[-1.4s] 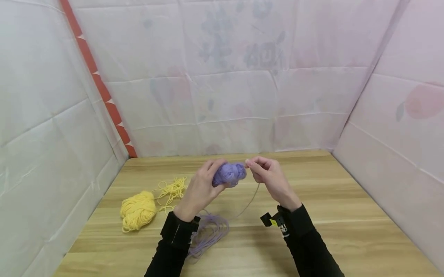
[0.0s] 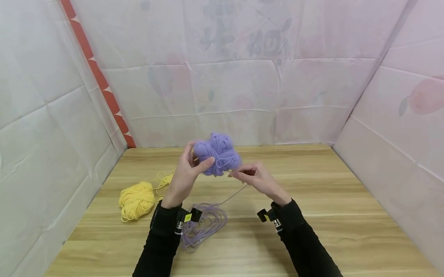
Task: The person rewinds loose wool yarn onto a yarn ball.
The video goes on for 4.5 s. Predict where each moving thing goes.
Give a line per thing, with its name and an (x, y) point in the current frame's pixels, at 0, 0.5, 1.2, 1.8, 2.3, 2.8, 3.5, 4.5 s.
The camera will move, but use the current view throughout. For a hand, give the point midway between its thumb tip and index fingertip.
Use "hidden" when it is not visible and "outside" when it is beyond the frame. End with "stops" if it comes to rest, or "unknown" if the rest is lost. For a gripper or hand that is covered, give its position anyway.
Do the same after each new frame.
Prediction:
purple yarn ball: (217, 155) (235, 185) (224, 166) (215, 153) (226, 165) (233, 181) (225, 174) (178, 140)
left hand: (216, 152) (240, 180) (229, 163) (214, 151) (227, 160) (237, 174) (232, 171) (172, 140)
right hand: (239, 177) (250, 171) (247, 171) (237, 180) (245, 179) (247, 174) (246, 168) (257, 186)

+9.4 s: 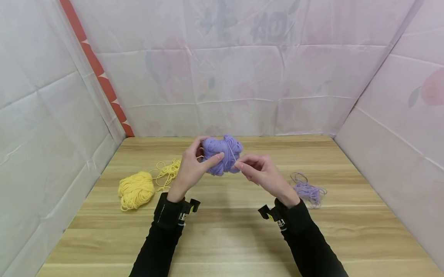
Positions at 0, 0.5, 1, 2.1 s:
purple yarn ball: (222, 155) (216, 146) (216, 144) (229, 164)
left hand: (224, 148) (215, 141) (214, 140) (229, 153)
right hand: (244, 169) (239, 174) (235, 176) (255, 169)

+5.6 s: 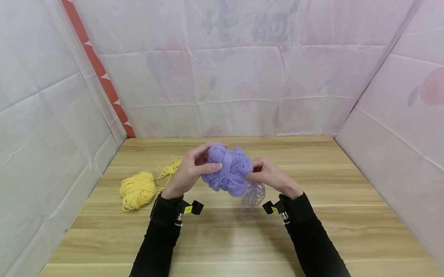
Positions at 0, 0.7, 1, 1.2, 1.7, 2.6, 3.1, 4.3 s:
purple yarn ball: (228, 169) (230, 181) (227, 169) (225, 164) (220, 150) (227, 158) (233, 184) (216, 147)
left hand: (230, 157) (241, 175) (235, 163) (231, 156) (219, 145) (226, 148) (242, 175) (215, 141)
right hand: (251, 180) (255, 166) (251, 167) (249, 168) (243, 174) (251, 172) (257, 169) (240, 177)

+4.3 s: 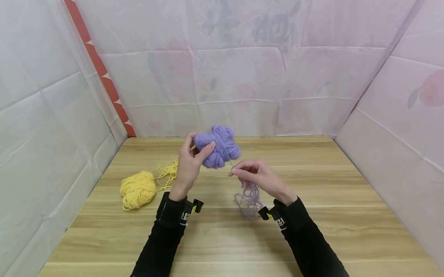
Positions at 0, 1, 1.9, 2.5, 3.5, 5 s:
purple yarn ball: (217, 146) (217, 144) (234, 181) (225, 163) (229, 159) (226, 167)
left hand: (216, 140) (213, 138) (242, 173) (233, 158) (229, 150) (235, 161)
right hand: (240, 176) (232, 168) (254, 166) (248, 170) (249, 178) (249, 168)

